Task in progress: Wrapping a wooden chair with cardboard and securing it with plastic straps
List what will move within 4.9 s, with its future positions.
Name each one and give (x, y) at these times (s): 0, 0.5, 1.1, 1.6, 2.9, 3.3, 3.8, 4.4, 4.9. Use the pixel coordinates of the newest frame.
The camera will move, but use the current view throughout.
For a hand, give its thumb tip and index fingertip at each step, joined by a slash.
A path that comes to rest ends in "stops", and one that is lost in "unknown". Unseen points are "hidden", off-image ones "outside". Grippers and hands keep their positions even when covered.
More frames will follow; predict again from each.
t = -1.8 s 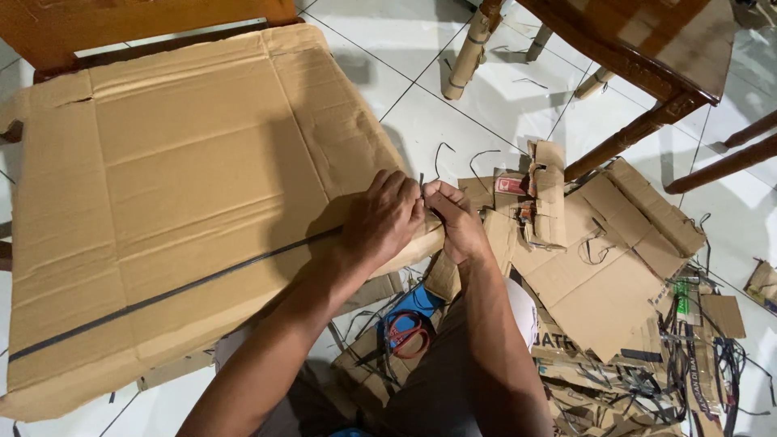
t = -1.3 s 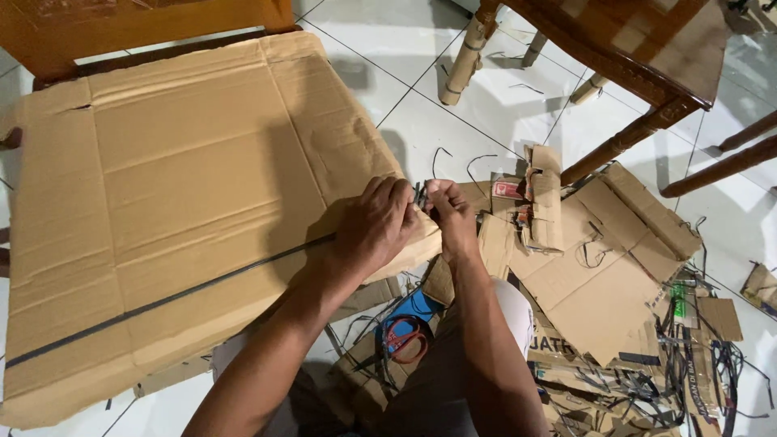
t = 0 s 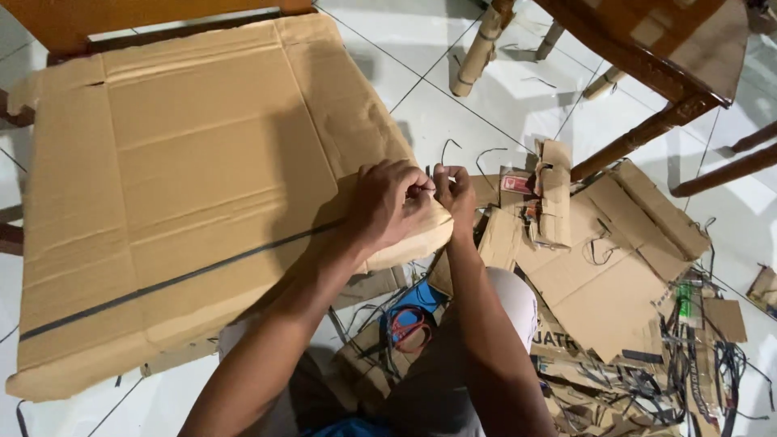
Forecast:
left hand: (429, 198)/(424, 192) (434, 202)/(425, 200) (433, 192)/(423, 198) (438, 193)/(425, 201) (130, 349)/(101, 329) (25, 369)/(12, 344) (34, 390)/(41, 332) (125, 344)/(86, 323) (229, 343)/(218, 325)
right hand: (439, 167)/(440, 176) (432, 167)/(422, 196) (452, 165)/(449, 171) (439, 178)/(433, 185) (192, 348)/(196, 338) (46, 328)/(37, 325) (80, 370)/(33, 335) (129, 331)/(72, 322) (250, 315)/(243, 270)

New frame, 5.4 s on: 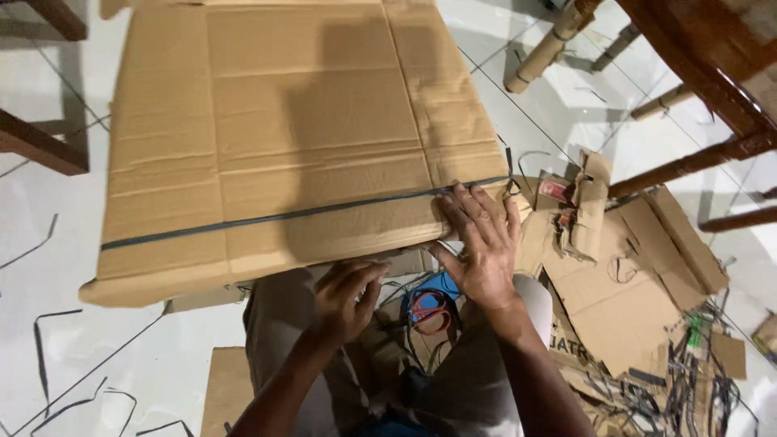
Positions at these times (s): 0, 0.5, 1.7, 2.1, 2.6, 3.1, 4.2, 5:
red-handled scissors: (422, 314) (422, 314) (477, 319) (528, 295) (524, 314) (544, 254) (521, 240) hidden
left hand: (383, 272)/(393, 266) (427, 257)/(433, 258) (457, 185)/(485, 170) (519, 229)/(525, 217) (557, 237)/(554, 237) (521, 194)/(524, 189) (519, 268)/(520, 268) (437, 327)/(438, 297)
right hand: (424, 242)/(443, 201) (495, 253)/(499, 263) (482, 336)/(471, 326) (534, 313)/(520, 293) (527, 328)/(538, 315) (545, 273)/(556, 250) (516, 261)/(528, 249) (453, 327)/(442, 318)

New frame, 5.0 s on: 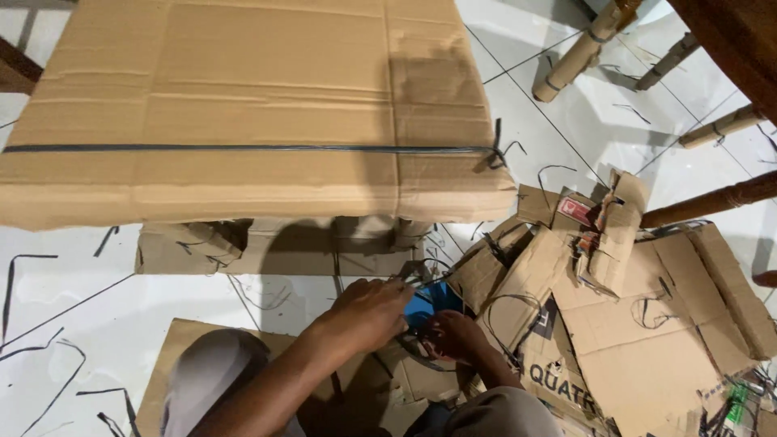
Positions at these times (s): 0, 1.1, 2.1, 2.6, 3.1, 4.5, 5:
long black plastic strap: (419, 274) (339, 292) outside outside outside outside outside
left hand: (403, 323)/(411, 291) (335, 303)/(343, 273) outside outside outside outside outside
right hand: (438, 340)/(428, 328) (333, 296)/(339, 293) (497, 432)/(502, 419) outside outside outside outside

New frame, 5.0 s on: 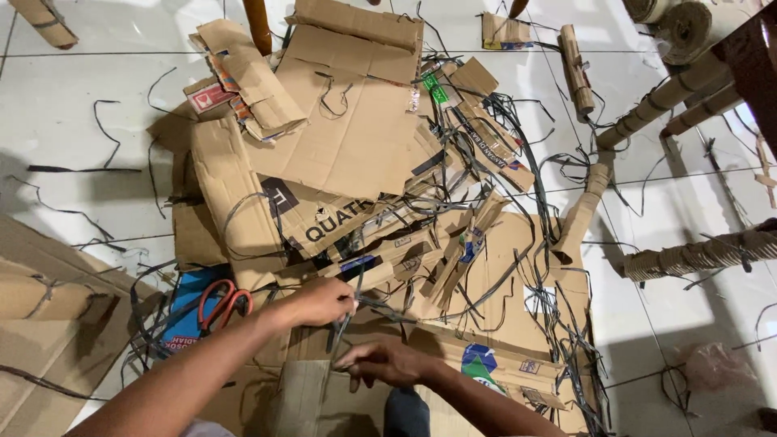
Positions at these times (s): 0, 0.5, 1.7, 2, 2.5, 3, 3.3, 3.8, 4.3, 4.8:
long black plastic strap: (342, 325) (373, 329) (317, 311) (243, 289) (82, 381) outside outside outside outside outside
left hand: (354, 305)/(353, 313) (360, 379)/(350, 382) (268, 369)/(267, 362) (233, 296)/(237, 288) (72, 386)/(90, 382) outside outside outside outside outside
right hand: (353, 367)/(337, 368) (400, 282)/(382, 285) (355, 257)/(339, 253) (248, 287)/(248, 310) (93, 413)/(114, 388) outside outside outside outside outside

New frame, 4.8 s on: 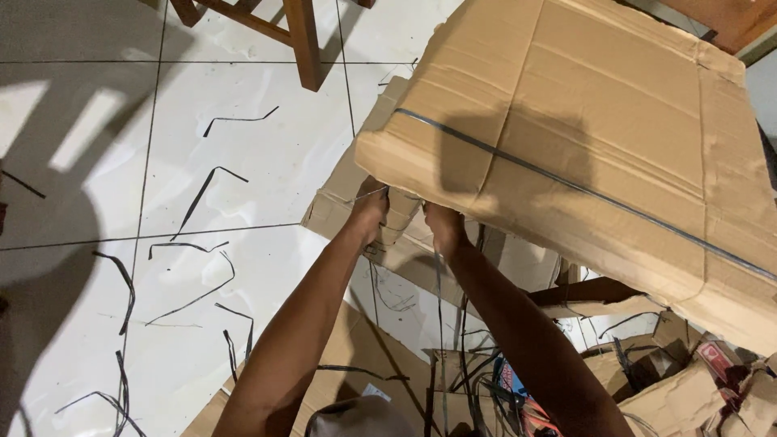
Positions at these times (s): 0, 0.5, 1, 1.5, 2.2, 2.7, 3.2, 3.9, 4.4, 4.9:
long black plastic strap: (438, 267) (432, 251) (420, 236) (432, 245) (436, 238) (434, 241) (458, 245) (492, 278) (567, 337) (556, 332)
left hand: (391, 175)/(404, 171) (390, 176)/(399, 173) (388, 182)/(396, 176) (384, 181)/(392, 186) (380, 195)/(385, 195) (365, 191)/(369, 192) (394, 303)/(398, 305) (570, 325)/(551, 334) (573, 273)/(564, 284) (585, 267)/(577, 271)
right hand: (427, 196)/(422, 200) (425, 194)/(424, 195) (418, 242)/(420, 239) (441, 289)/(440, 276) (449, 269)/(449, 254) (446, 273)/(446, 257) (497, 303)/(495, 295) (581, 326)/(568, 323) (599, 332)/(589, 339) (592, 323)/(590, 322)

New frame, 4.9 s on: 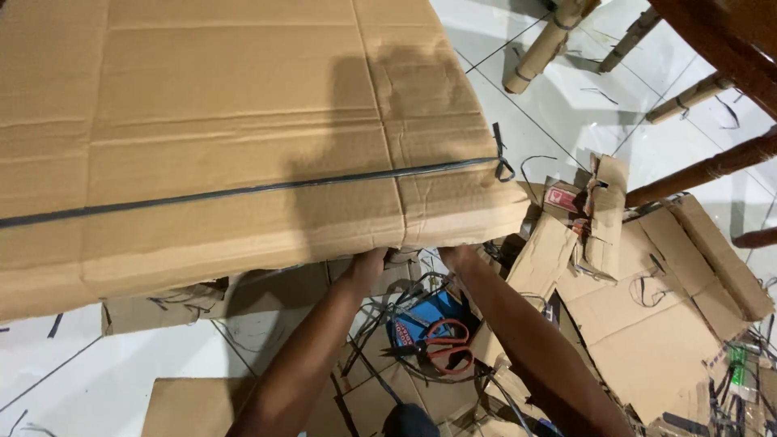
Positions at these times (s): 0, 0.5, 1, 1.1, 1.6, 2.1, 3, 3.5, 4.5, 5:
long black plastic strap: (407, 273) (295, 264) (398, 291) (416, 289) (240, 261) outside (97, 66) (198, 58) (209, 72) (232, 67)
left hand: (370, 216)/(378, 217) (372, 219)/(378, 213) (386, 274)/(388, 279) (384, 296)/(376, 288) (74, 321)/(87, 331) outside (281, 26)/(287, 12) (365, 28)/(365, 14) (378, 39)/(375, 16) (427, 43)/(427, 27)
right hand: (445, 237)/(445, 236) (443, 228)/(443, 228) (457, 261)/(440, 257) (484, 243)/(469, 241) (505, 126)/(501, 132) (429, 57)/(442, 60) (423, 51)/(419, 35) (459, 36)/(457, 32) outside/(526, 13) (493, 51)/(484, 56)

